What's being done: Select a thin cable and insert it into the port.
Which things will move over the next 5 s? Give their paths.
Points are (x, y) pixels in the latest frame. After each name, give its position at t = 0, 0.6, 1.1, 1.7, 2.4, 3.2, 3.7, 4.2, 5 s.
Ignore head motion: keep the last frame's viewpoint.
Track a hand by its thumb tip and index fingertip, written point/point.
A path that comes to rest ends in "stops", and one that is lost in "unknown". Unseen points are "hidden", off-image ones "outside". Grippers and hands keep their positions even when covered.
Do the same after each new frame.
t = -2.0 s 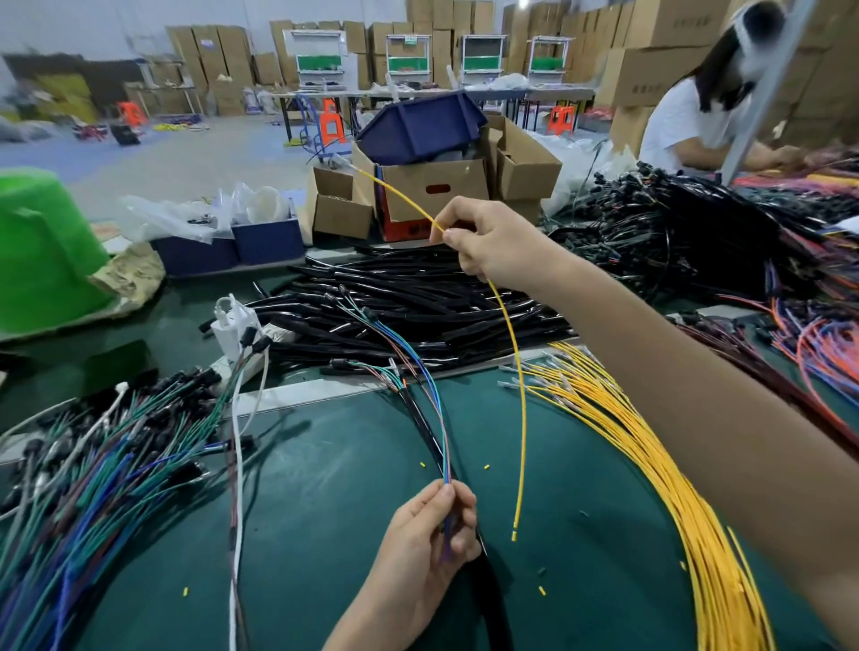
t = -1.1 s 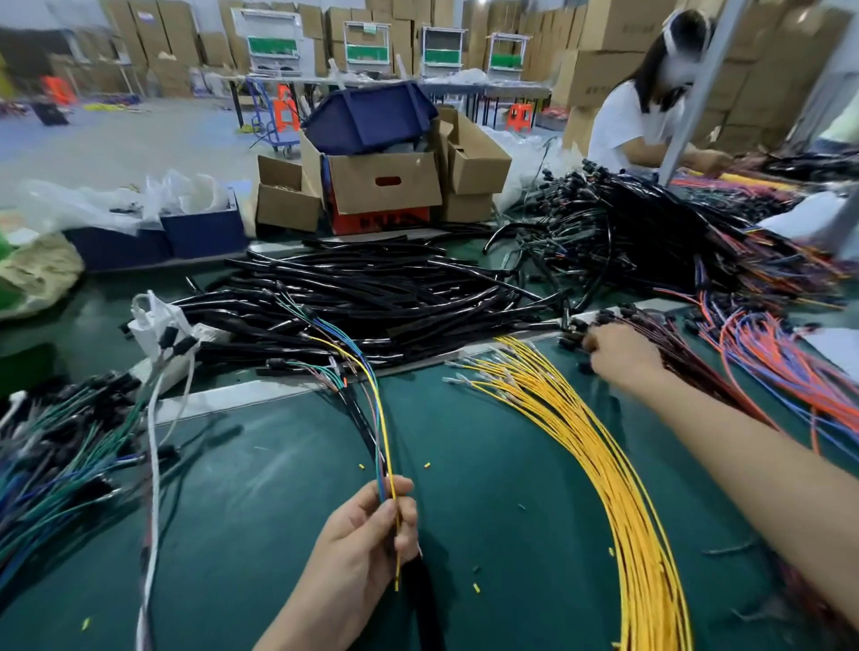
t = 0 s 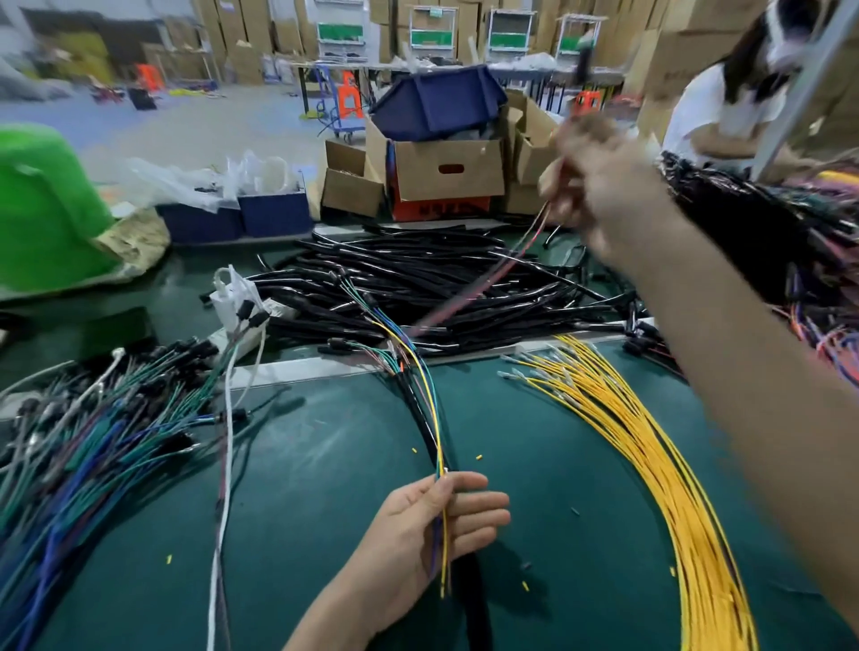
multicolored wire bundle: (429, 400) (429, 396) (438, 394) (442, 402) (442, 397) (437, 383) (449, 403) (446, 398) (448, 411)
thin yellow wire: (432, 409) (430, 409) (440, 406) (438, 405) (438, 402) (432, 390) (448, 409) (445, 405) (446, 413)
red and black wire with connector: (517, 255) (520, 415) (444, 389) (450, 403) (451, 399) (447, 383) (462, 408) (460, 404) (456, 397)
orange and blue wire pair: (685, 315) outside hidden hidden hidden (522, 348) (537, 315) (496, 363) (513, 419)
left hand: (455, 480)/(486, 487) (451, 479)/(484, 481) (475, 523)/(494, 504) (443, 497)/(502, 475) (444, 491)/(501, 472) (482, 518)/(483, 496) (476, 496)/(494, 504) (478, 500)/(495, 498) (469, 493)/(496, 497)
right hand: (562, 130)/(557, 138) (463, 265)/(453, 275) (406, 273)/(393, 279) (764, 324)/(776, 322) outside (506, 303)/(478, 329) (498, 266)/(487, 263) (486, 310)/(491, 320) (445, 446)/(453, 434)

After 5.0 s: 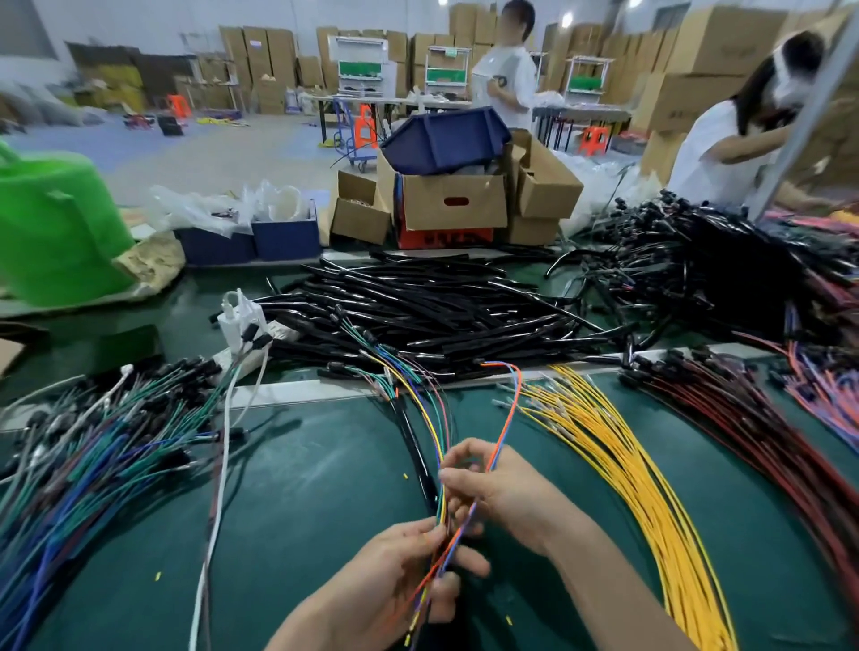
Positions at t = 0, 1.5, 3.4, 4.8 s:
multicolored wire bundle: (439, 443) (480, 417) hidden (556, 511)
left hand: (455, 528)/(483, 534) (383, 477)/(407, 470) unknown
right hand: (434, 479)/(443, 467) (485, 399)/(478, 402) unknown

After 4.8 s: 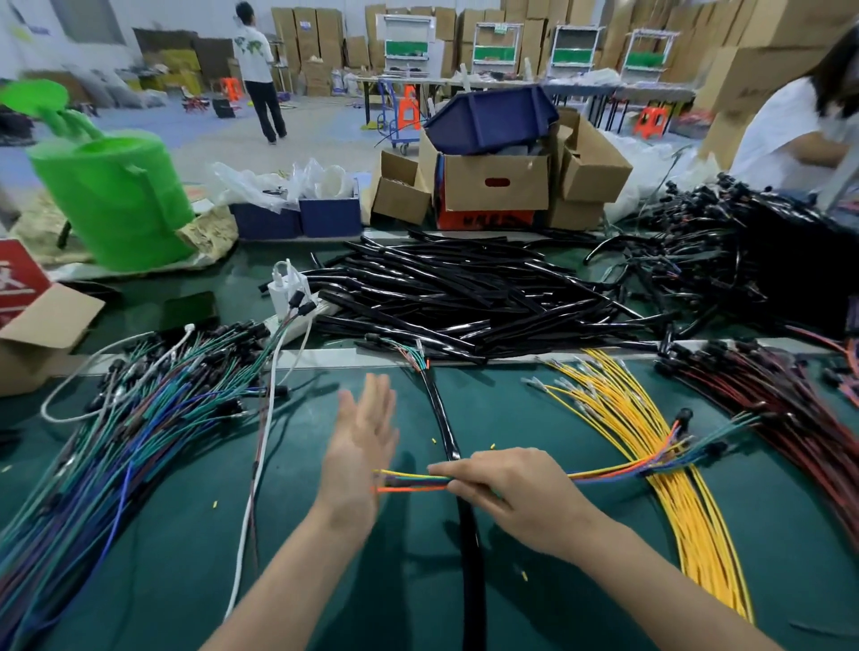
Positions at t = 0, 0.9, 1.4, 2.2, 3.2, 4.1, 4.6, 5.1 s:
multicolored wire bundle: (577, 478) (609, 492) (618, 494) (635, 509) (631, 517) (629, 516) (637, 518) (642, 517)
black cable sleeve: hidden hidden (478, 181) (221, 606) (424, 505) (321, 564) (437, 512) (340, 579)
left hand: (347, 387)/(382, 368) (459, 351)/(470, 309) (501, 177)/(509, 162) (446, 484)/(440, 497) (463, 498)/(449, 537) (452, 511)/(459, 519) (459, 509)/(456, 536) (463, 491)/(478, 511)
right hand: (444, 481)/(420, 464) (462, 461)/(443, 440) (475, 446)/(460, 457) (476, 492)/(472, 492) (466, 504)/(465, 505) (470, 500)/(462, 502) (464, 509)/(463, 514) (470, 499)/(476, 501)

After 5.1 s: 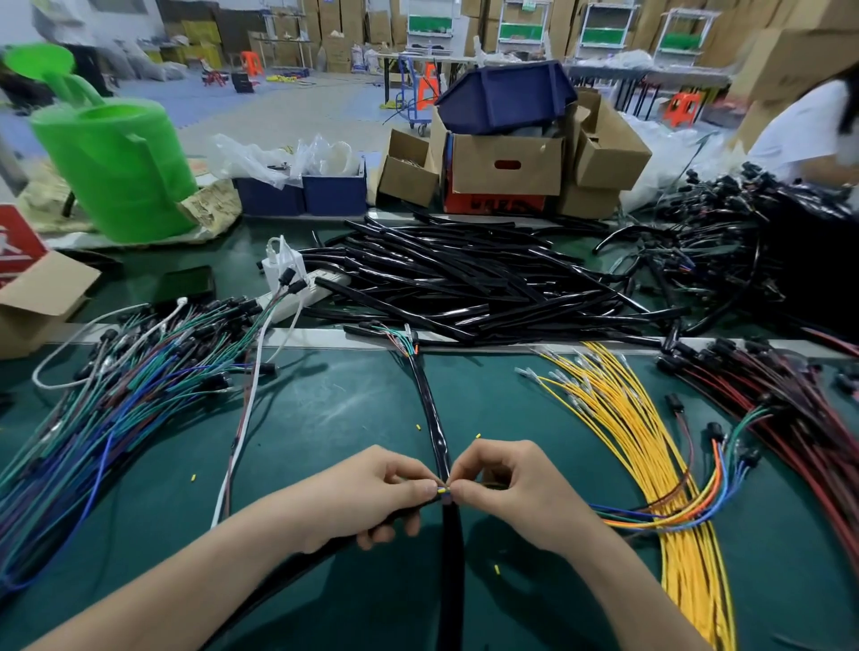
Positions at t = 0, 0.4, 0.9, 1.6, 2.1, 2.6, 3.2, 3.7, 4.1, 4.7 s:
multicolored wire bundle: (620, 519) (631, 523) (641, 531) (633, 520) (642, 524) (656, 525) (644, 532) (600, 477) (604, 475) (532, 394)
black cable sleeve: (306, 561) (415, 496) (425, 495) (432, 476) (444, 485) (315, 552) (449, 493) (419, 467) (384, 483) (325, 509)
left hand: (439, 481)/(453, 502) (438, 512)/(424, 514) (449, 497)/(454, 509) (454, 472)/(448, 484) (469, 485)/(443, 494) (452, 473)/(460, 503) (476, 498)/(467, 529) (430, 465)/(417, 495) (482, 470)/(468, 508) (481, 427)/(481, 451)
right hand: (445, 489)/(450, 491) (452, 487)/(450, 491) (462, 486)/(452, 490) (465, 468)/(454, 465) (478, 466)/(473, 469) (462, 485)/(463, 475) (480, 487)/(460, 472) (476, 426)/(482, 433) (472, 452)/(469, 444) (543, 333)/(572, 379)

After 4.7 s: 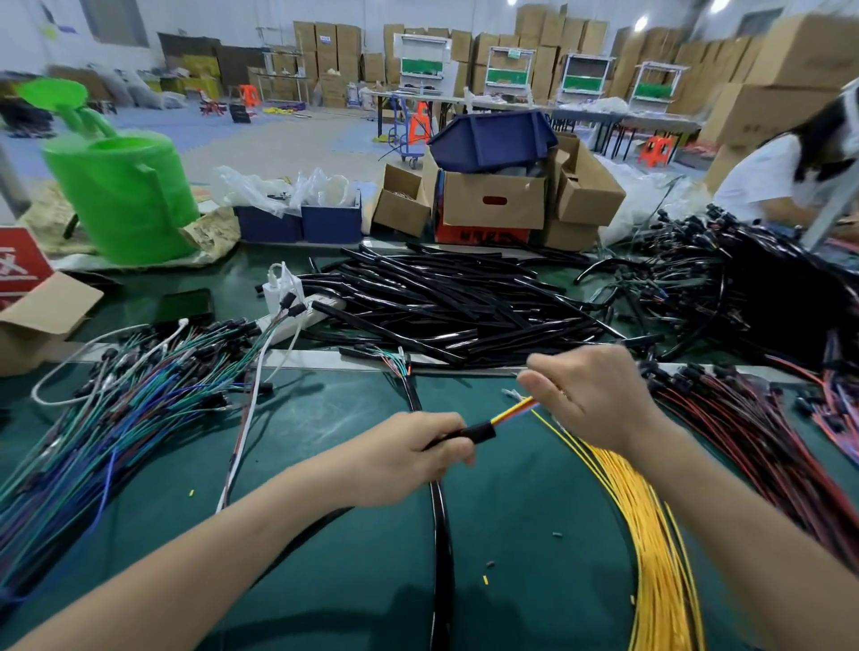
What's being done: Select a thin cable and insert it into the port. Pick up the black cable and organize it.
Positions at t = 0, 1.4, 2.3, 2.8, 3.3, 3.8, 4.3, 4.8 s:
multicolored wire bundle: (517, 409) (486, 440) hidden hidden hidden (404, 360) stops
black cable sleeve: (322, 521) (270, 555) hidden hidden hidden (453, 533) stops
green, blue and red wire bundle: hidden hidden hidden hidden hidden (82, 449) (140, 309) (80, 416)
left hand: (470, 441)/(470, 463) (437, 461)/(411, 495) unknown
right hand: (525, 354)/(552, 396) (505, 447)/(511, 423) unknown

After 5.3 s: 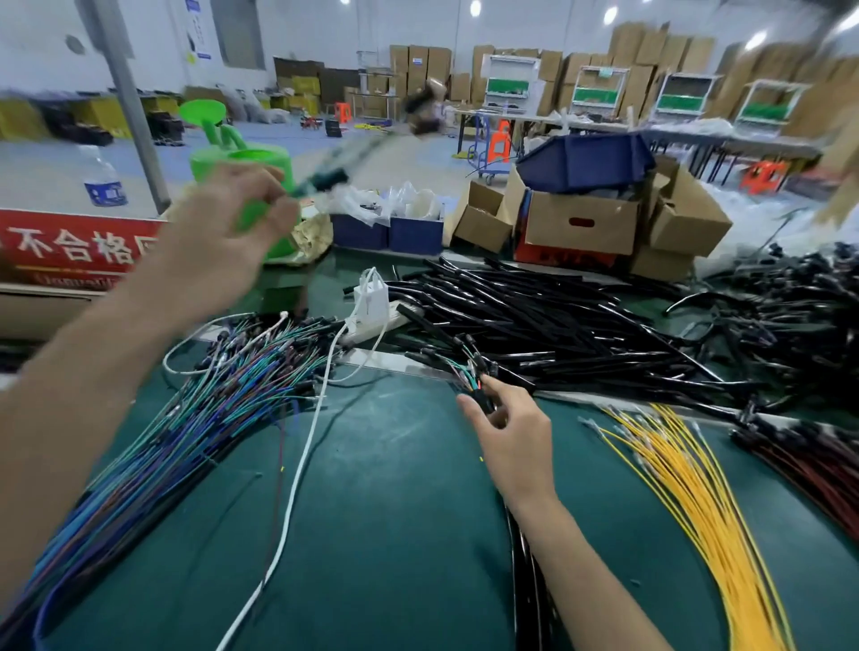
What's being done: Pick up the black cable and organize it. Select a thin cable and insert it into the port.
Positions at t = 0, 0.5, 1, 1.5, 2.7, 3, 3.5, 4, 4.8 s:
green, blue and red wire bundle: (306, 191) (533, 408) (544, 358) (531, 399) (497, 378) (503, 376) (516, 394) (520, 390) (518, 382)
thin yellow wire: hidden hidden hidden hidden (483, 430) (496, 441) (525, 397) (491, 387) (466, 397)
left hand: (297, 201)/(293, 224) (501, 469)/(525, 467) (544, 455)/(566, 475) (540, 483)/(562, 492) (507, 457)/(520, 454) (517, 464)/(528, 462) (540, 482)/(566, 476) (540, 483)/(562, 479) (534, 485)/(541, 484)
right hand: (456, 396)/(480, 369) (569, 331)/(567, 358) (618, 295)/(631, 299) (653, 479)/(651, 482) (566, 547)/(567, 579) (545, 570)/(545, 582) (558, 495)/(543, 487) (543, 501)/(534, 492) (815, 467)/(817, 466)

